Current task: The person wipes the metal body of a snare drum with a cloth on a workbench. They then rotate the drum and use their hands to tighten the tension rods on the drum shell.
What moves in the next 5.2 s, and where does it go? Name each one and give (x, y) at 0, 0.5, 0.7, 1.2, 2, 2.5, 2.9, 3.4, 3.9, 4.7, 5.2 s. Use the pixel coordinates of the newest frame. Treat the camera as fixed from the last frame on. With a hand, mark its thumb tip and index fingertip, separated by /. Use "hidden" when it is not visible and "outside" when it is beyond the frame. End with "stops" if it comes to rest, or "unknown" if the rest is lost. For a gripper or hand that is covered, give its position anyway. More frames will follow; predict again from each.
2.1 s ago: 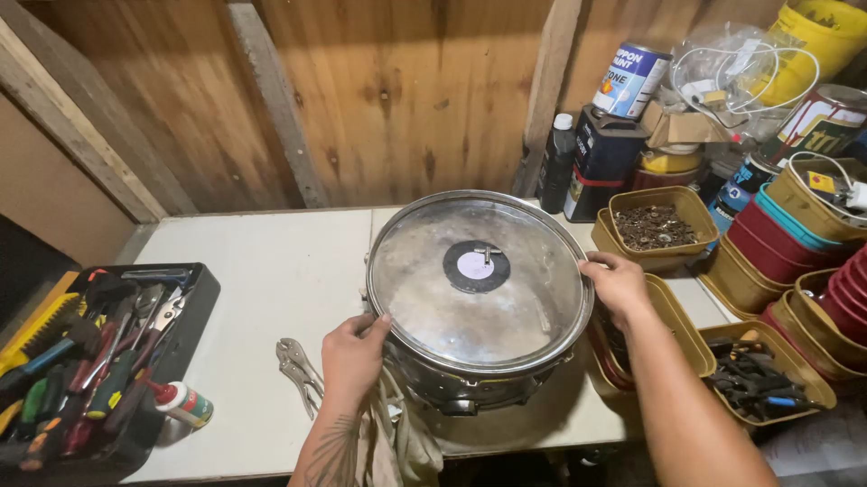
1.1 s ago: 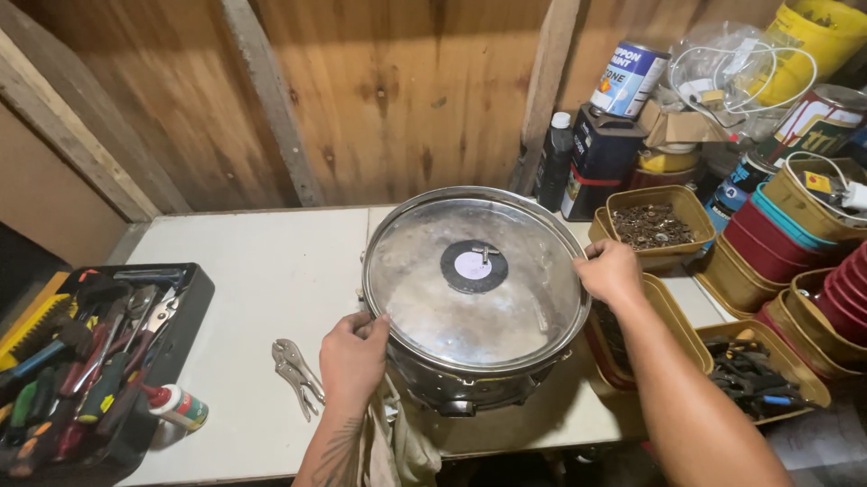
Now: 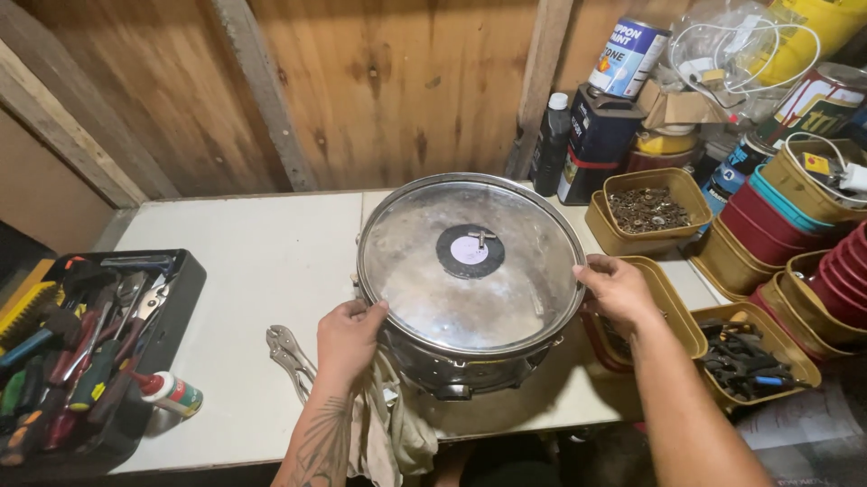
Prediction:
metal snare drum: (470, 281) (474, 283) (474, 283) (481, 282) (468, 262) (468, 262) (468, 262) (468, 262) (469, 266) (471, 262) (462, 273)
beige cloth rag: (387, 426) (387, 426) (387, 426) (359, 420) (460, 442) (423, 455) (411, 432) (419, 425) (424, 437) (381, 424) (386, 445)
left hand: (385, 304)/(364, 308) (344, 330)/(342, 325) (347, 327)/(344, 312) (353, 319)/(354, 280) (464, 432)/(477, 372) (437, 401)/(451, 370) (423, 401)/(423, 349) (417, 338)/(419, 342) (426, 347)/(413, 369) (385, 335)/(359, 292) (394, 374)/(379, 337)
right hand: (575, 267)/(594, 262) (589, 313)/(613, 297) (540, 390)/(560, 379) (506, 417)/(511, 411) (520, 417)/(510, 399) (448, 432)/(443, 393) (462, 369)/(462, 376) (453, 377)/(444, 360) (456, 380)/(463, 383) (468, 407)/(499, 360) (499, 395)/(522, 369)

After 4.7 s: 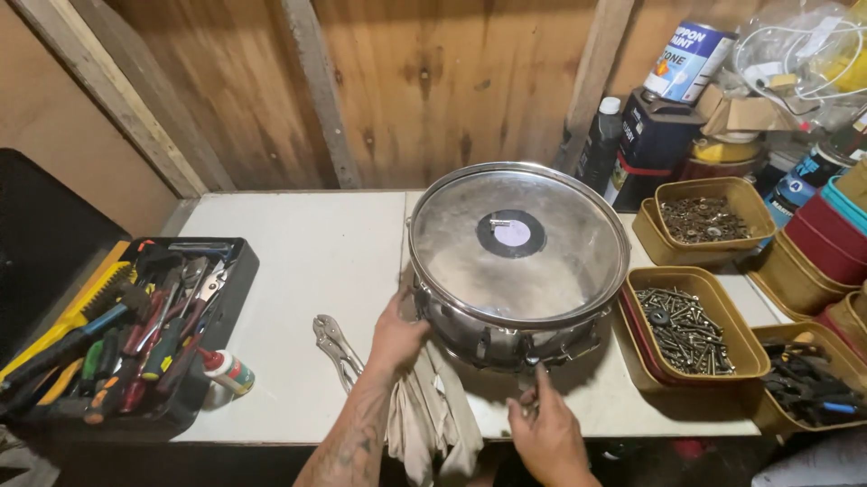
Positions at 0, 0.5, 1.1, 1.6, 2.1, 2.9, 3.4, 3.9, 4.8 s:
metal snare drum: (518, 262) (508, 272) (495, 264) (495, 265) (495, 265) (496, 265) (496, 266) (494, 266) (509, 274)
beige cloth rag: (429, 413) (434, 436) (481, 462) (476, 427) (482, 434) (478, 425) (481, 429) (446, 425) (508, 448)
left hand: (428, 330)/(404, 287) (436, 368)/(421, 331) (496, 424)/(515, 412) (458, 351)/(463, 336) (476, 354)/(468, 356) (463, 354)/(467, 344) (459, 379)/(459, 382) (418, 358)/(395, 329) (491, 430)/(487, 408)
right hand: (506, 407)/(539, 363) (538, 399)/(561, 374) (495, 440)/(483, 405) (520, 367)/(504, 357) (506, 380)/(518, 389) (522, 372)/(515, 351) (506, 378)/(496, 352) (489, 411)/(520, 367) (549, 413)/(553, 391)

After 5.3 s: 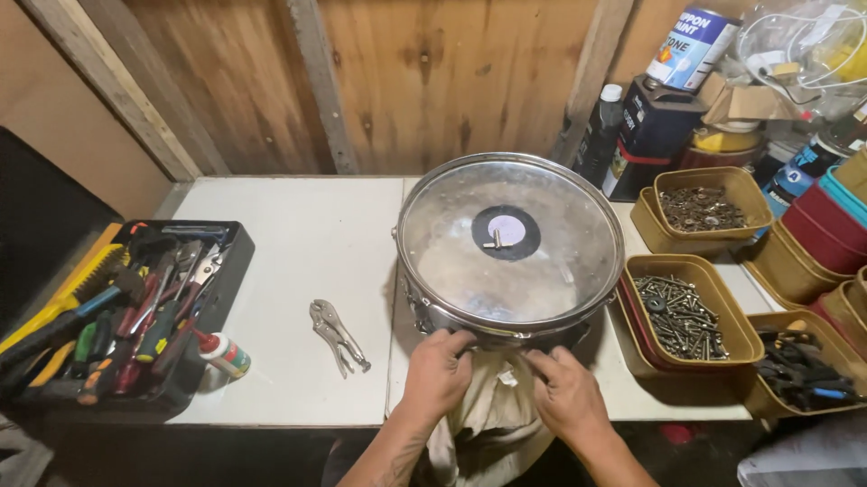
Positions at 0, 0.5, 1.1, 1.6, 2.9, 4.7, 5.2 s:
metal snare drum: (509, 257) (509, 258) (509, 256) (509, 256) (502, 259) (483, 280) (483, 280)
beige cloth rag: (488, 419) (485, 437) (459, 437) (447, 419) (450, 396) (684, 446) hidden
left hand: (465, 352)/(479, 342) (487, 356)/(485, 345) (468, 470)/(482, 417) (425, 456)/(442, 396) (419, 317)/(415, 317) (534, 484)/(520, 463) (501, 452)/(499, 440)
right hand: (535, 373)/(524, 354) (514, 385)/(521, 394) (481, 404)/(470, 400) (490, 424)/(485, 391) (464, 416)/(464, 392) (758, 440)/(763, 419) unknown

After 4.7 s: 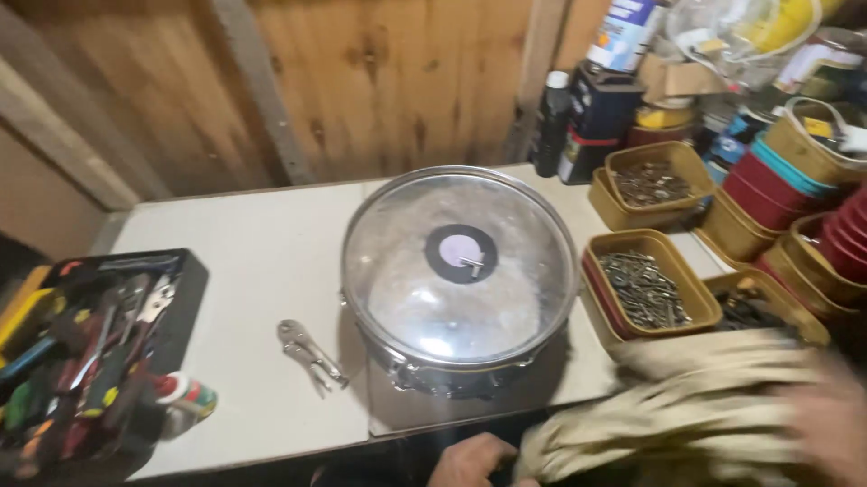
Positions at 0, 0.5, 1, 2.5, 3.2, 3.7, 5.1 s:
metal snare drum: (458, 279) (458, 279) (458, 279) (458, 279) (458, 279) (458, 279) (475, 285)
metal tension rod: hidden hidden hidden (622, 328) (592, 370) (461, 453) (426, 391)
left hand: (529, 477)/(513, 457) (493, 449)/(490, 437) (387, 414)/(381, 407) (306, 388)/(282, 379) (312, 392)/(289, 382) (452, 476)/(453, 466) (424, 404)/(424, 398)

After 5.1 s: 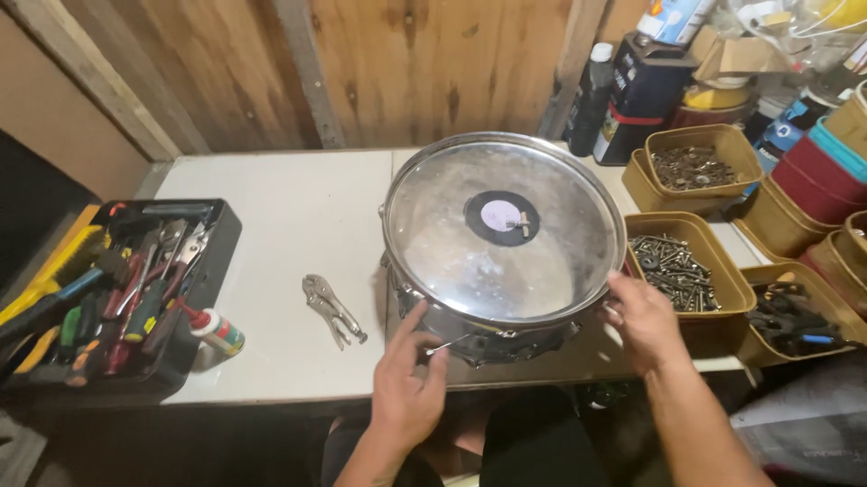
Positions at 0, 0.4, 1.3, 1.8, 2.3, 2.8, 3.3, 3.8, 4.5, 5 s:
metal snare drum: (501, 245) (503, 245) (513, 244) (519, 241) (519, 242) (516, 239) (501, 248) stops
metal tension rod: (444, 346) (416, 332) (479, 329) (481, 336) stops
left hand: (443, 353)/(442, 349) (422, 335)/(413, 306) (481, 334)/(484, 328) (486, 337)/(489, 337) (459, 336)/(463, 304) (467, 332)/(460, 308) (375, 178)/(370, 199) (387, 176)/(379, 204) stops
right hand: (611, 275)/(606, 284) (597, 288)/(597, 302) (599, 293)/(593, 303) (546, 361)/(552, 354) (525, 355)/(536, 340) (527, 348)/(545, 320) (604, 174)/(612, 175) (590, 172)/(595, 195) (590, 171)/(594, 200) (592, 170)/(605, 196)

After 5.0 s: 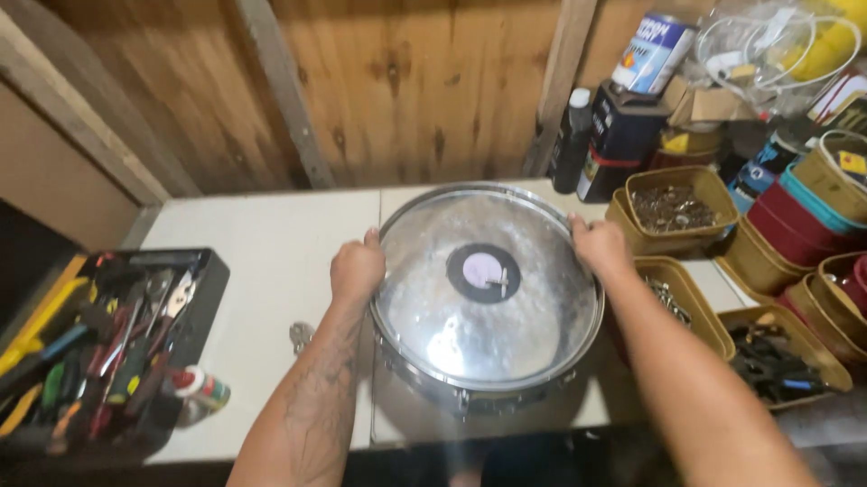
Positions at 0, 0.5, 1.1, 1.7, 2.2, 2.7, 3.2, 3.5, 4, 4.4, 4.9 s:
metal snare drum: (485, 296) (485, 293) (485, 296) (478, 295) (479, 291) (476, 288) (470, 285) (469, 286) (461, 292) (466, 288) (483, 292)
left hand: (370, 232)/(367, 256) (377, 267)/(370, 276) (383, 280)/(370, 278) (387, 283)/(375, 274) (389, 284)/(381, 274) (388, 284)/(375, 270) (383, 284)/(371, 271) (369, 289)/(375, 274) (365, 287)/(381, 278) (365, 296)/(372, 291) (377, 283)/(376, 270)
right hand: (572, 218)/(587, 241) (601, 287)/(625, 284) (582, 311)/(585, 308) (571, 328)/(579, 301) (571, 325)/(577, 297) (576, 320)/(579, 295) (555, 321)/(574, 276) (576, 324)/(592, 288) (571, 328)/(586, 303) (566, 327)/(588, 285) (580, 323)/(576, 299)

